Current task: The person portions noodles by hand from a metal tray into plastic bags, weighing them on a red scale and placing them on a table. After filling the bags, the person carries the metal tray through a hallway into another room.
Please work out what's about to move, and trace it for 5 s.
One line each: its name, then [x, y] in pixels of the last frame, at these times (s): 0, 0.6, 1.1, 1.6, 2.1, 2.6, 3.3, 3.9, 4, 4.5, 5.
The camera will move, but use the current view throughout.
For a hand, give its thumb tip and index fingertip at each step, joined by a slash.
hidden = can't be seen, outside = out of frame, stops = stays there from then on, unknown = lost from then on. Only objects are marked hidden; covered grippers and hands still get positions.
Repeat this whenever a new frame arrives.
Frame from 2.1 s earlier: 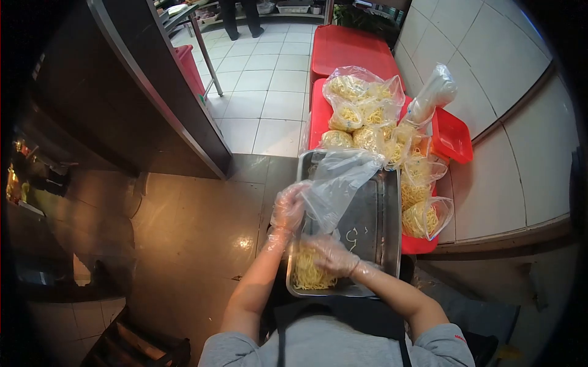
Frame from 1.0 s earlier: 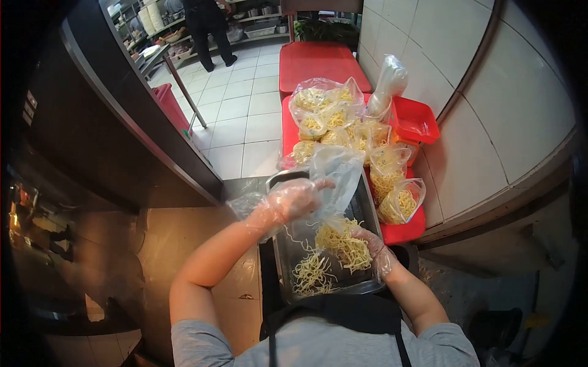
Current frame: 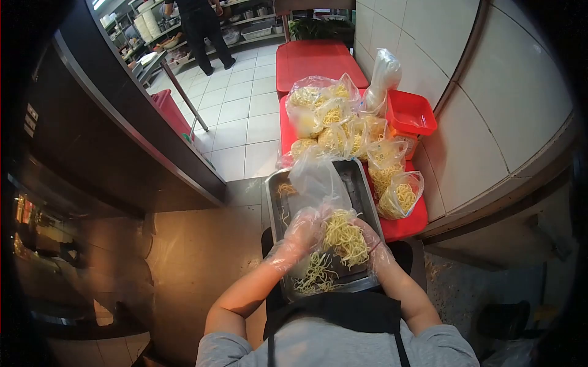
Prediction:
clear plastic noodle bag: [318, 183] [322, 192] [332, 203] [330, 198] [317, 180] [277, 139] [313, 163] [300, 181] stops
bunch of yellow noodles: [345, 236] [336, 218] [333, 203] [327, 199] [315, 182] [274, 143] [314, 167] [305, 179] stops
small bunch of yellow noodles: [315, 274] [315, 274] [315, 274] [315, 274] [315, 274] [315, 274] [315, 274] [315, 274] [315, 274] [315, 274] [301, 281]
left hand: [322, 225]/[327, 206] [320, 229]/[317, 227] [313, 207]/[318, 188] [316, 207]/[331, 184] [296, 182]/[306, 154] [262, 141]/[262, 108] [295, 169]/[301, 145] [282, 259]/[274, 228] stops
right hand: [350, 218]/[333, 221] [336, 205]/[333, 202] [340, 194]/[336, 190] [354, 195]/[357, 170] [351, 178]/[349, 173] [294, 210]/[290, 194] [299, 218]/[294, 209] [317, 248]/[315, 232] [314, 245]/[313, 231] [335, 202]/[339, 182] [298, 284]/[288, 267]

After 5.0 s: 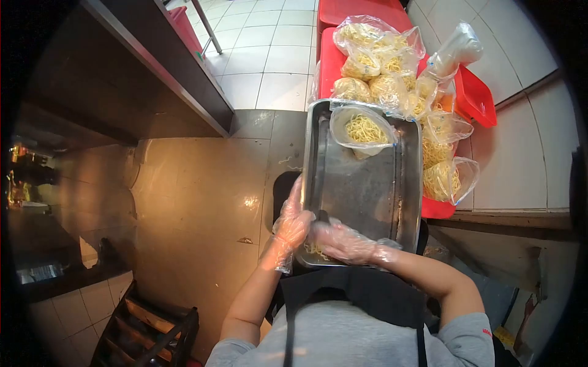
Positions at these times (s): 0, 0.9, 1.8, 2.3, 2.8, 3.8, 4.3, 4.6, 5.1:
clear plastic noodle bag: [363, 130] [363, 130] [363, 130] [368, 131] [379, 134] [354, 126] stops
small bunch of yellow noodles: [319, 246] [320, 248] [380, 183] [375, 132] [380, 134] hidden hidden hidden hidden
left hand: [310, 216]/[303, 176] [314, 208]/[306, 169] [317, 210]/[309, 169] [357, 128]/[361, 115] [365, 150]/[374, 116] [315, 196]/[300, 159] stops
right hand: [321, 253]/[310, 229] [314, 259]/[304, 227] [365, 170]/[363, 173] [378, 105]/[366, 112] [410, 105]/[382, 115] [330, 169]/[321, 151] [380, 211]/[375, 190] [352, 238]/[343, 221] [322, 218]/[320, 204]

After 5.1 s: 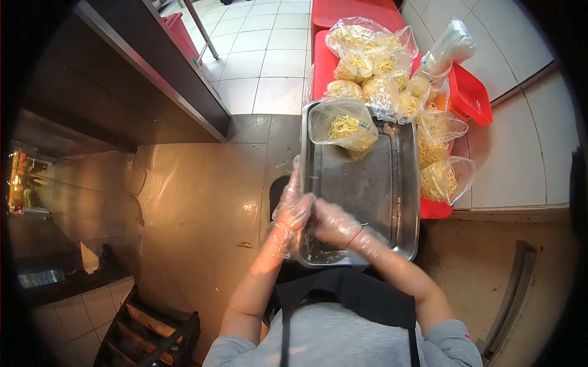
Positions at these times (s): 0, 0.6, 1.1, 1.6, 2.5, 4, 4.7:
clear plastic noodle bag: [345, 128] [345, 128] [345, 128] [349, 129] [499, 76] [484, 102] [484, 105]
metal tray: [360, 184] [359, 183] [363, 186] [376, 205] [366, 186] [350, 183] [369, 190]
left hand: [310, 196]/[298, 162] [311, 200]/[301, 160] [312, 194]/[300, 157] [321, 119]/[320, 112] [510, 49]/[526, 55] [495, 103]/[504, 97] [382, 169]/[380, 154]
right hand: [317, 221]/[314, 207] [314, 250]/[307, 241] [316, 267]/[312, 257] [342, 116]/[345, 106] [373, 225]/[369, 215] [369, 231]/[368, 225] [440, 172]/[440, 168]

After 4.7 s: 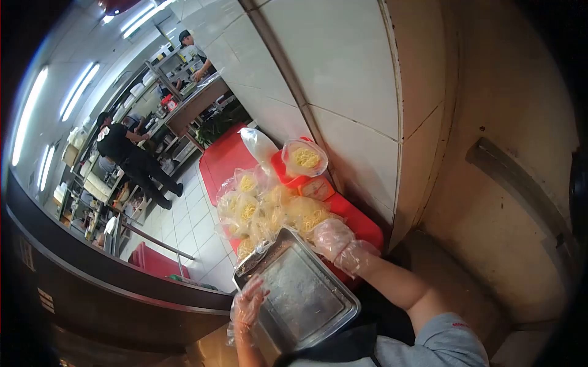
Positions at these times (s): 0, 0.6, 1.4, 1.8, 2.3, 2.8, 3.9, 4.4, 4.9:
clear plastic noodle bag: [304, 159] [304, 159] [304, 159] [312, 156] [284, 149] [282, 273] [269, 273] [281, 267] [290, 273]
few yellow noodle strands: hidden hidden [289, 203] [273, 125] hidden hidden hidden hidden hidden
left hand: [261, 289]/[262, 280] [260, 306]/[260, 297] [314, 230]/[300, 201] [299, 171]/[297, 158] [265, 137]/[271, 127] [256, 270]/[261, 250] [236, 283]/[235, 265] [271, 274]/[265, 263] [268, 277]/[275, 279]
right hand: [312, 245]/[316, 239] [324, 229]/[327, 226] [293, 188]/[292, 186] [273, 110]/[274, 109] [259, 115]/[257, 112] [281, 272]/[280, 270] [277, 279]/[259, 247] [275, 265]/[274, 261] [288, 260]/[293, 256]

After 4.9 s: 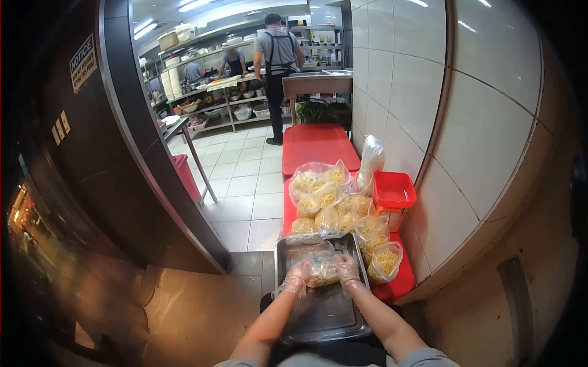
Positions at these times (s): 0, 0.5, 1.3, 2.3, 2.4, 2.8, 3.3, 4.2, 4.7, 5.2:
clear plastic noodle bag: [322, 271] [333, 278] [313, 278] [382, 192] [391, 177] [392, 185] stops
clear plastic noodle bag: [385, 262] [385, 262] [385, 262] [385, 262] [385, 262] [385, 262] [387, 260] [346, 250] [322, 274] [320, 274]
left hand: [309, 262]/[312, 267] [301, 263]/[289, 261] [319, 254]/[320, 264] [292, 256]/[306, 258] [283, 263]/[295, 265] [273, 275]/[280, 275] [350, 273]/[352, 266] [324, 237]/[343, 228] [299, 265]/[319, 258] [299, 271]/[300, 266]
right hand: [334, 259]/[337, 259] [335, 278]/[332, 271] [313, 295]/[308, 276] [379, 206]/[373, 199] [388, 183]/[386, 179] [387, 183]/[390, 183] [387, 255]/[405, 241] [373, 236]/[375, 233] [345, 261]/[345, 253] [343, 264]/[351, 258]

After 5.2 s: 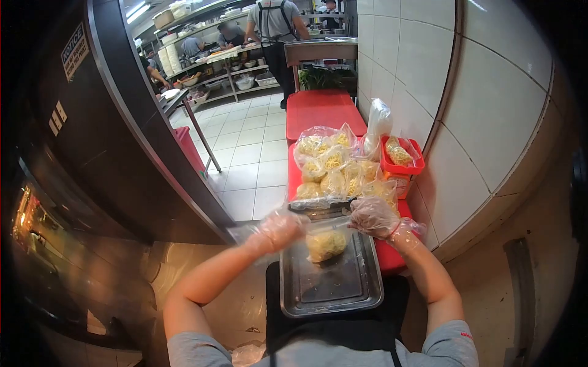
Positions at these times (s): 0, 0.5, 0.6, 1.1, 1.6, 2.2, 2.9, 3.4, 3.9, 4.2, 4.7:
clear plastic noodle bag: [326, 240] [319, 242] [319, 241] [326, 243] [336, 243] [334, 245] [326, 233] [321, 251] [327, 236] [331, 261] [320, 249]
left hand: [304, 237]/[305, 232] [301, 236]/[304, 214] [309, 240]/[304, 214] [317, 233]/[318, 234] [314, 238]/[319, 243] [317, 217]/[319, 227] [310, 215]/[315, 227] [312, 224]/[334, 218] [317, 229]/[321, 235] [319, 237]/[329, 233] [296, 239]/[285, 223]
right hand: [350, 229]/[358, 224] [327, 254]/[322, 225] [326, 247]/[320, 232] [334, 234]/[336, 238] [343, 237]/[338, 232] [327, 253]/[328, 233] [315, 247]/[334, 226] [322, 251]/[318, 226] [322, 249]/[329, 232] [338, 258]/[321, 253] [314, 249]/[317, 229]

